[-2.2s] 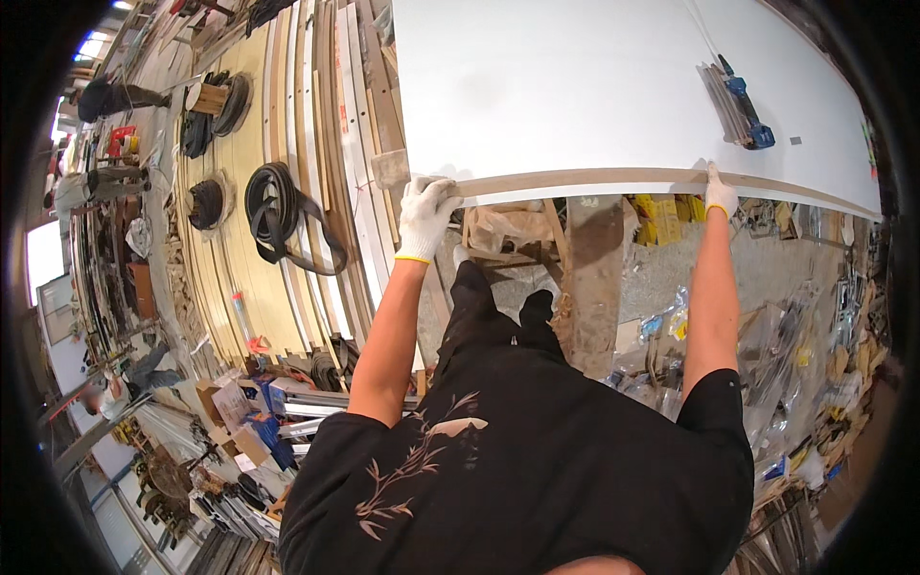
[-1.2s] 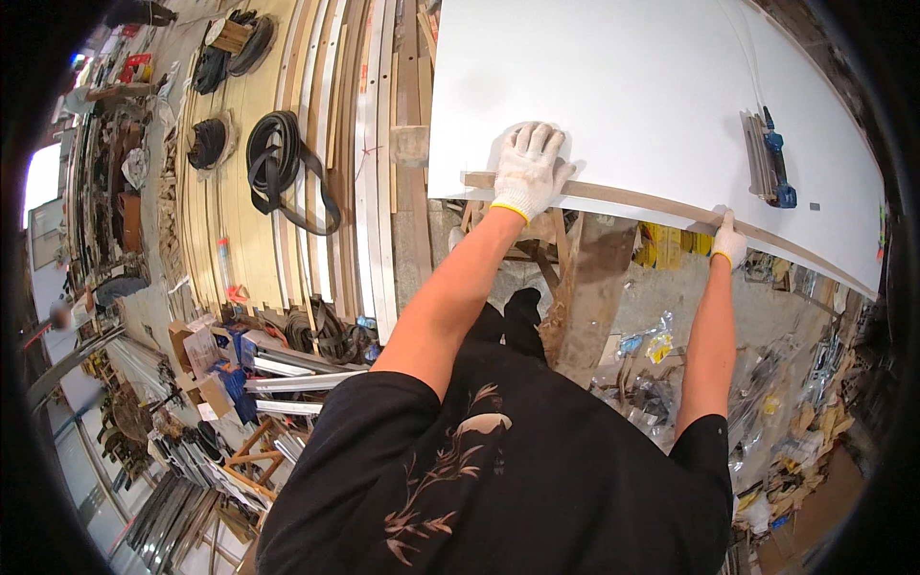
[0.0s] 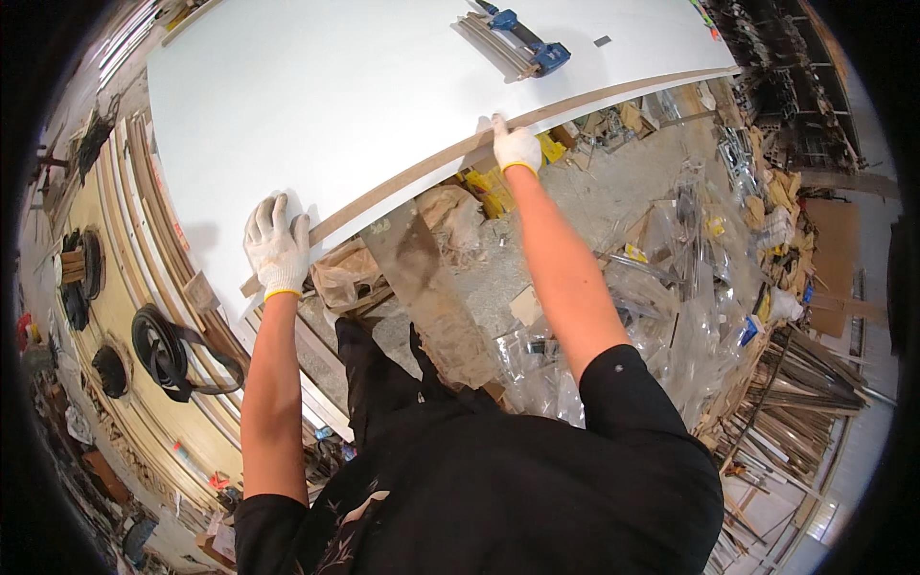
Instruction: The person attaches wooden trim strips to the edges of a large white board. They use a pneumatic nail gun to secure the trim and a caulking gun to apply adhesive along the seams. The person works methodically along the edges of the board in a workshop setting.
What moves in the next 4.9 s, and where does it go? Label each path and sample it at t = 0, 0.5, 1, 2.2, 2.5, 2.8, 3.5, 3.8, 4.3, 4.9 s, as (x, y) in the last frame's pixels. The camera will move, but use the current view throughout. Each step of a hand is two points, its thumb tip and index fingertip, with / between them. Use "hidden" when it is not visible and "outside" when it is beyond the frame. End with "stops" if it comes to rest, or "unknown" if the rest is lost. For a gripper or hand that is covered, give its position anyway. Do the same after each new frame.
long wooden trim strip: (482, 139) (483, 136) (461, 142) (405, 178) (412, 168) (416, 166) (408, 175) (414, 177) (475, 121) (500, 115)
blue pneumatic nail gun: (517, 40) (497, 35) (412, 71) (233, 227) (255, 246) (256, 252) (253, 247) (286, 210) (622, 284) (633, 292)
left hand: (299, 220)/(279, 197) (296, 222)/(277, 197) (306, 217)/(285, 197) (326, 198)/(310, 186) (336, 187)/(332, 188) (340, 182)/(339, 187) (332, 187)/(323, 187) (322, 193)/(307, 177) (280, 203)/(259, 186) (368, 147)/(337, 132)
right hand: (495, 114)/(509, 138) (534, 46)/(551, 43) (448, 72)/(452, 66) (265, 210)/(252, 200) (272, 214)/(258, 219) (268, 220)/(256, 224) (268, 218)/(253, 220) (334, 188)/(306, 180) (642, 282)/(640, 269) (630, 301)/(630, 301)

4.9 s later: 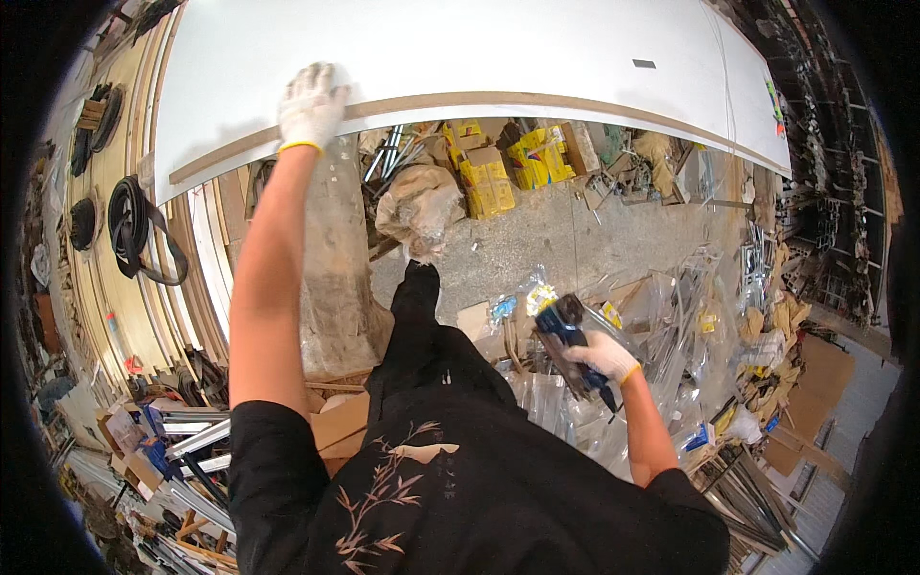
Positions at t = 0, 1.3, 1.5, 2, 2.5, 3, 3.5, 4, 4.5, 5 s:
long wooden trim strip: (496, 98) (469, 108) (537, 110) (627, 118) (646, 123) (624, 123) (630, 123) (686, 134) (701, 141) (703, 141)
blue pneumatic nail gun: (572, 345) (523, 130) (572, 203) (669, 249) (696, 184) (692, 153) (689, 149) (717, 185) (741, 233) (750, 174)
left hand: (344, 85)/(325, 62) (402, 86)/(387, 62) (389, 89)/(370, 64) (615, 107)/(604, 82) (636, 127)/(645, 113) (643, 130)/(646, 117) (643, 129)/(647, 117) (680, 140)/(684, 124) (718, 150)/(721, 141) (719, 150)/(722, 142)
right hand: (566, 354)/(569, 355) (522, 147)/(524, 155) (585, 224)/(598, 213) (675, 263)/(677, 263) (698, 192)/(690, 203) (694, 157)/(689, 169) (691, 153)/(681, 160) (720, 196)/(715, 196) (746, 243)/(746, 240) (752, 179)/(745, 182)

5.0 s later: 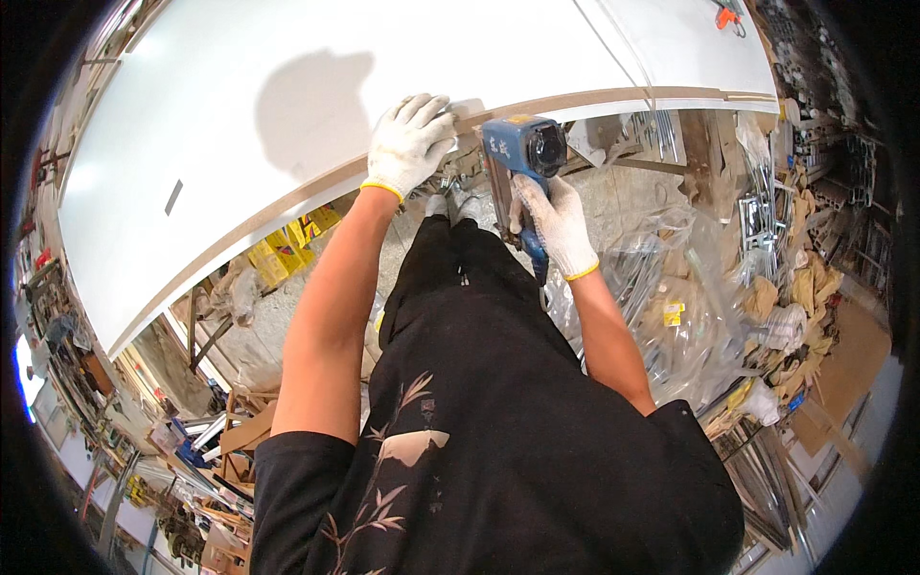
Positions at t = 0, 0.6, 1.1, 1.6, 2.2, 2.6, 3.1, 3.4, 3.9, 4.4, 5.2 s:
long wooden trim strip: (359, 165) (355, 165) (491, 117) (592, 95) (605, 93) (613, 94) (596, 97) (556, 102) (518, 110) (500, 113) (421, 136)
blue pneumatic nail gun: (523, 165) (527, 154) (617, 202) (721, 198) (749, 132) (739, 121) (738, 121) (732, 120) (711, 117) (699, 116) (664, 115)
left hand: (448, 138)/(452, 117) (451, 136)/(450, 114) (605, 100)/(601, 71) (667, 94)/(672, 79) (666, 96)/(674, 84) (670, 97)/(679, 85) (675, 97)/(677, 85) (656, 99)/(655, 83) (584, 117)/(587, 85) (593, 115)/(598, 82) (512, 130)/(501, 96)
right hand: (516, 183)/(513, 188) (518, 173)/(519, 174) (611, 229)/(618, 219) (718, 216)/(716, 209) (751, 135)/(740, 142) (741, 123)/(730, 131) (740, 121)/(728, 128) (732, 120)/(722, 126) (712, 120)/(701, 125) (700, 120)/(691, 125) (663, 119)/(656, 126)

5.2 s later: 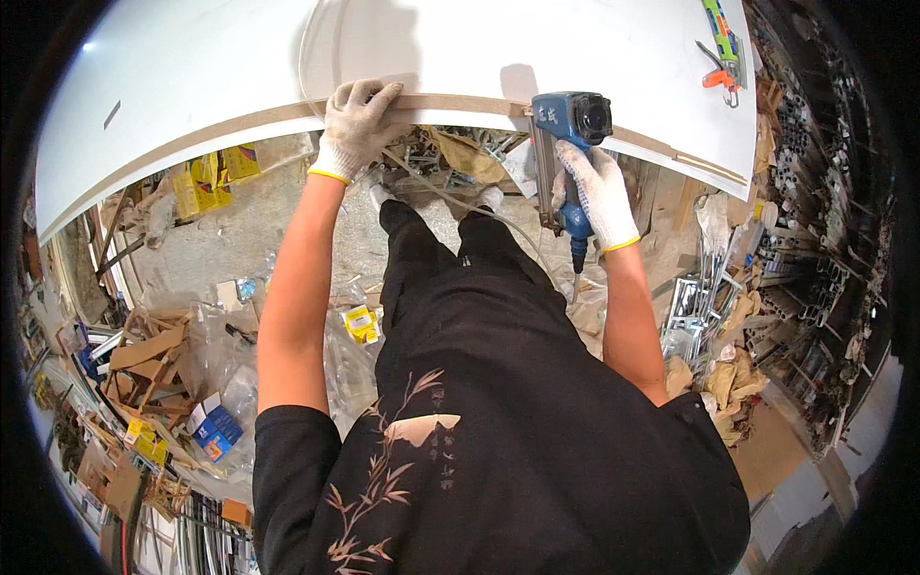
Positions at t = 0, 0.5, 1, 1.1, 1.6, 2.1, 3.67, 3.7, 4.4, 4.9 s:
long wooden trim strip: (302, 109) (273, 115) (249, 120) (245, 121) (231, 126) (222, 128) (205, 134) (205, 134) (229, 136) (217, 141)
blue pneumatic nail gun: (568, 144) (525, 133) (473, 125) (465, 124) (417, 119) (393, 117) (276, 224) (275, 223) (334, 154) (318, 155)
left hand: (399, 124)/(397, 86) (357, 125)/(350, 87) (331, 128)/(324, 89) (325, 128)/(317, 90) (319, 130)/(304, 90) (326, 126)/(314, 89) (106, 194)/(107, 183) (105, 188)/(105, 178) (109, 169)/(109, 158) (108, 169)/(108, 158)
right hand: (562, 146)/(557, 155) (516, 137)/(520, 146) (464, 135)/(467, 138) (455, 138)/(458, 136) (407, 131)/(416, 135) (383, 132)/(393, 134) (254, 251)/(289, 246) (254, 250)/(290, 242) (330, 150)/(332, 170) (310, 148)/(319, 168)

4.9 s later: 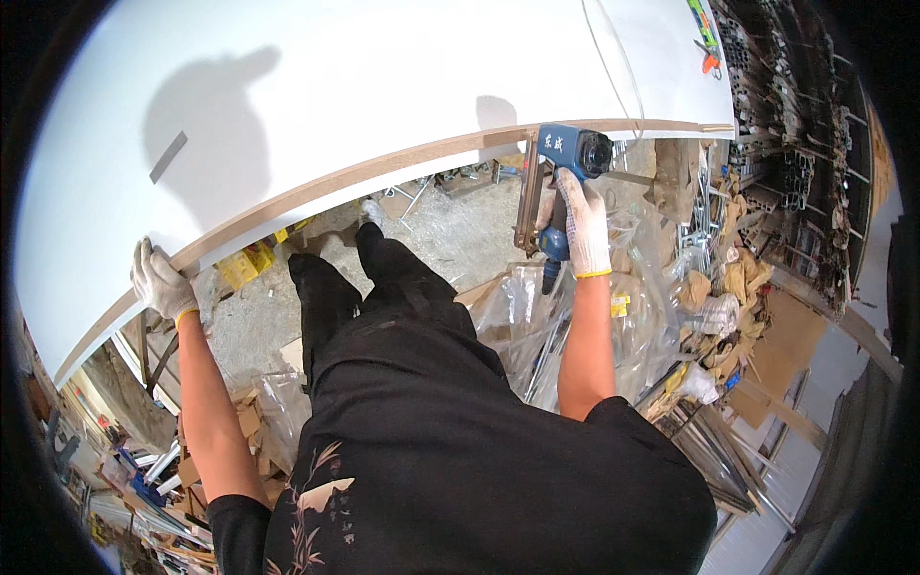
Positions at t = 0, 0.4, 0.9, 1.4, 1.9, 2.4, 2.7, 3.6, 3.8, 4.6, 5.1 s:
long wooden trim strip: (352, 175) (325, 181) (310, 188) (299, 189) (272, 201) (257, 207) (259, 205) (246, 206) (244, 204) (212, 227) (198, 230)
blue pneumatic nail gun: (562, 175) (534, 181) (500, 186) (459, 197) (412, 204) (360, 215) (335, 219) (293, 225) (283, 227) (232, 252) (202, 263)
left hand: (154, 253)/(145, 239) (159, 250)/(148, 234) (163, 245)/(153, 229) (168, 242)/(161, 227) (173, 237)/(162, 223) (180, 231)/(168, 220) (184, 231)/(171, 219) (194, 231)/(182, 217) (198, 233)/(187, 216) (142, 288)/(116, 284) (141, 285)/(114, 281)
right hand: (564, 170)/(551, 185) (532, 179)/(526, 192) (492, 188)/(493, 199) (449, 202)/(456, 212) (403, 217)/(412, 220) (353, 230)/(364, 227) (330, 235)/(340, 232) (288, 245)/(298, 233) (279, 248)/(289, 234) (230, 271)/(240, 260) (200, 281)/(217, 275)

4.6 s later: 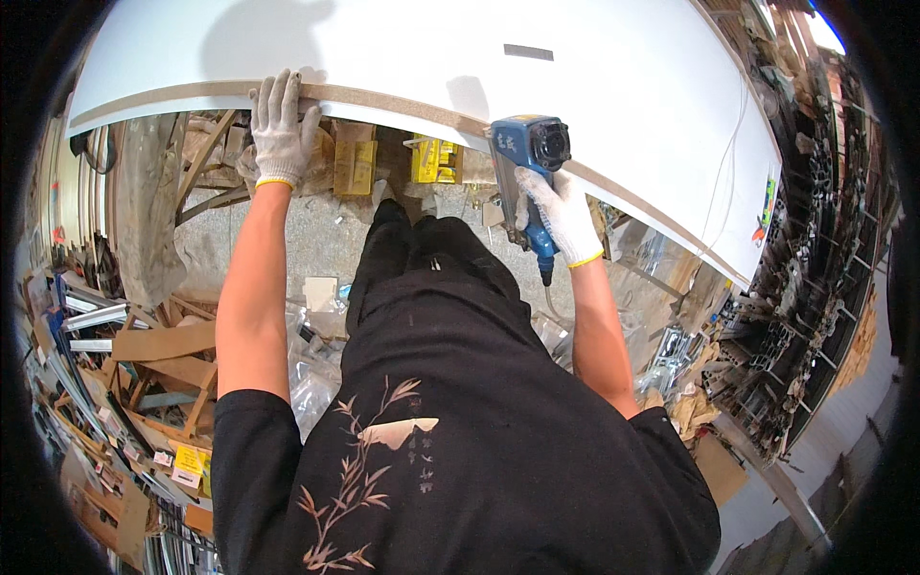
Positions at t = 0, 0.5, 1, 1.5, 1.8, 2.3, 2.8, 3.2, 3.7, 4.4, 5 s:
long wooden trim strip: (467, 125) (440, 114) (420, 110) (392, 102) (385, 100) (354, 98) stops
blue pneumatic nail gun: (528, 165) (500, 149) (481, 139) (452, 132) (437, 123) (408, 119) (396, 119) (396, 117) (370, 117) (330, 103) (274, 89)
left hand: (316, 105)/(295, 72) (309, 102)/(291, 69) (325, 106)/(303, 72) (340, 118)/(318, 74) (322, 128)/(309, 80) (229, 137)/(196, 105) (143, 212)/(122, 218) (142, 214)/(126, 216) (141, 216)/(126, 219) (144, 214)/(129, 217) (147, 211)/(131, 215)
right hand: (519, 176)/(516, 175) (492, 159)/(491, 168) (472, 155)/(476, 160) (441, 145)/(448, 148) (426, 138)/(435, 143) (395, 132)/(407, 133) (385, 140)/(394, 140) (378, 142)/(385, 141) (354, 144)/(358, 143) (316, 131)/(326, 126) (262, 114)/(275, 106)

